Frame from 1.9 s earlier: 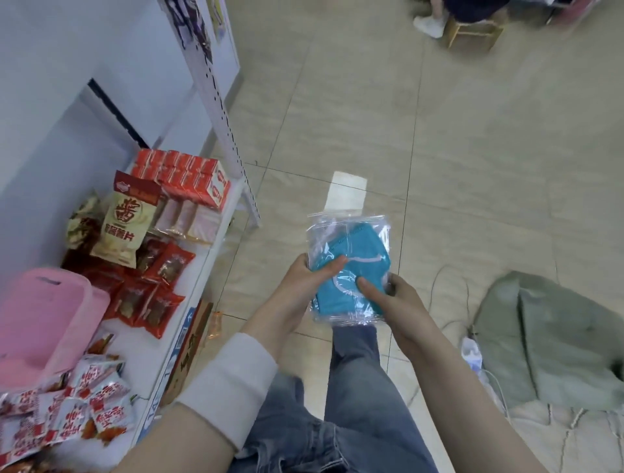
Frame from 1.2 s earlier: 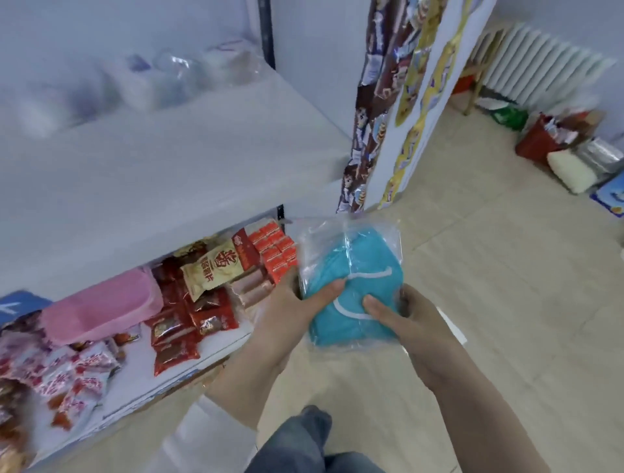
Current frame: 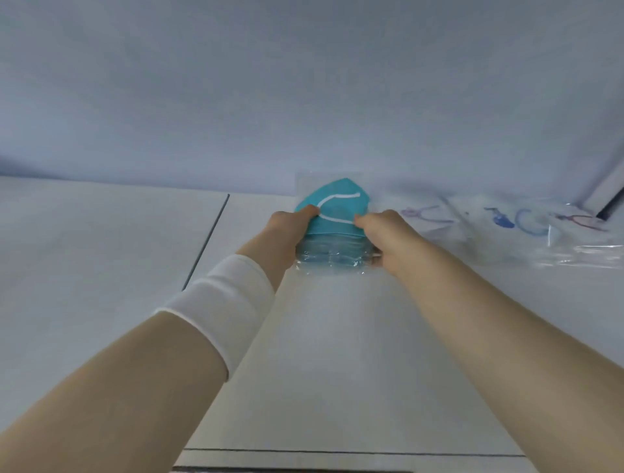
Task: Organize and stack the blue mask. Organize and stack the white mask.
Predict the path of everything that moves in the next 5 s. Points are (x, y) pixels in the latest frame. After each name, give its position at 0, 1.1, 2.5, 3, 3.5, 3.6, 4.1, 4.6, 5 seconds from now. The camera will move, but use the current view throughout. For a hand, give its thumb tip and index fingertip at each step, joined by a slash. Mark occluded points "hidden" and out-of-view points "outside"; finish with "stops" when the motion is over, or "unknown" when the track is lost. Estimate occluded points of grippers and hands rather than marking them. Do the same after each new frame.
stack of blue masks in clear wrappers: (334, 222) (343, 206) hidden hidden hidden (322, 206) stops
left hand: (322, 209)/(312, 219) (328, 193)/(330, 206) outside outside outside outside outside outside outside
right hand: (352, 222)/(351, 224) (352, 195)/(364, 191) outside outside outside outside outside outside outside

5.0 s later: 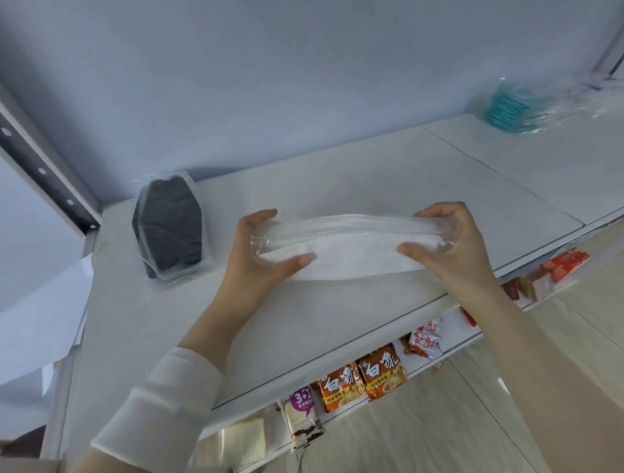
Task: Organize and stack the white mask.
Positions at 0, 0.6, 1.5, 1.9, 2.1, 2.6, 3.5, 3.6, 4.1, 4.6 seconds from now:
stack of white masks in clear wrappers: (353, 248) (490, 305) outside outside outside outside outside outside outside (495, 196)
left hand: (317, 261)/(279, 213) (468, 293)/(449, 262) outside outside outside outside outside outside outside outside
right hand: (395, 247)/(421, 216) (578, 327)/(576, 319) outside outside outside outside outside outside outside outside

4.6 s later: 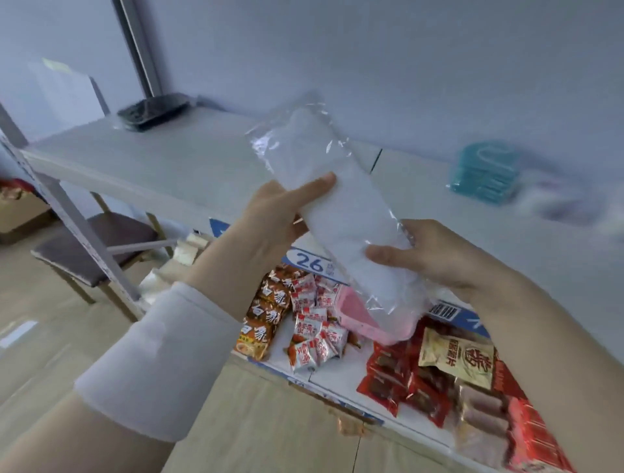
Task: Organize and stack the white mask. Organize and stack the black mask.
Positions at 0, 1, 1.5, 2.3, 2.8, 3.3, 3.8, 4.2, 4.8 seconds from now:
stack of white masks in clear wrappers: (338, 210) (391, 149) (391, 156) (398, 147) (385, 147) stops
left hand: (330, 177)/(329, 177) (370, 128)/(369, 137) (350, 136)/(340, 140) (364, 129)/(350, 140) (316, 118)/(307, 102) (146, 89)/(146, 80) (143, 93)/(142, 99) (162, 101)/(158, 112) (123, 81)/(121, 65)
right hand: (361, 249)/(365, 240) (422, 164)/(430, 168) (424, 155)/(437, 170) (422, 137)/(422, 151) (345, 137)/(365, 138) (186, 107)/(212, 109) (157, 103)/(175, 119) (152, 114)/(163, 122) (150, 119)/(155, 113)

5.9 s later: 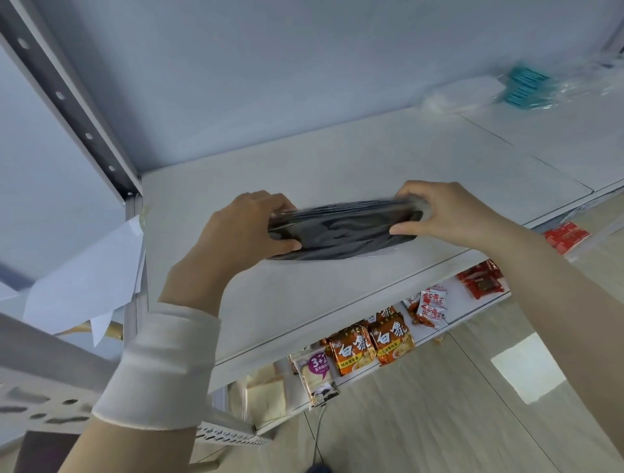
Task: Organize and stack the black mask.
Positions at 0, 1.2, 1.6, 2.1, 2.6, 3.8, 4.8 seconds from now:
stack of black masks in clear wrappers: (343, 229) (556, 284) outside outside outside outside outside
left hand: (299, 237)/(296, 210) (582, 240)/(548, 237) outside outside outside outside outside
right hand: (386, 227)/(389, 207) (553, 331)/(566, 332) outside outside outside outside outside

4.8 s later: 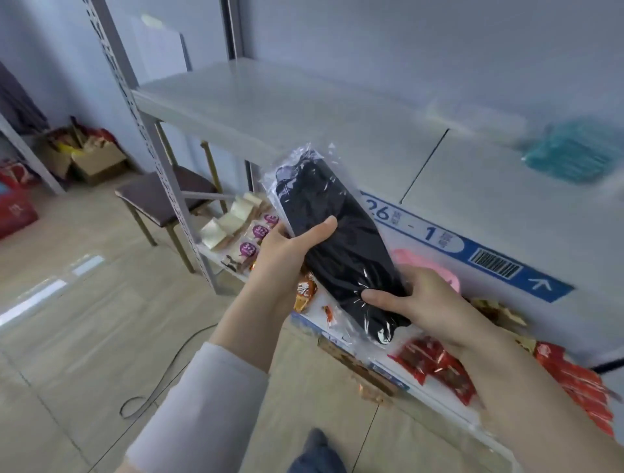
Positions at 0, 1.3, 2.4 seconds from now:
stack of black masks in clear wrappers: (336, 246) (356, 86) (374, 90)
left hand: (336, 222)/(330, 217) (323, 76)/(319, 78) (347, 69)/(332, 70)
right hand: (357, 291)/(361, 274) (389, 104)/(394, 106) (406, 86)/(425, 83)

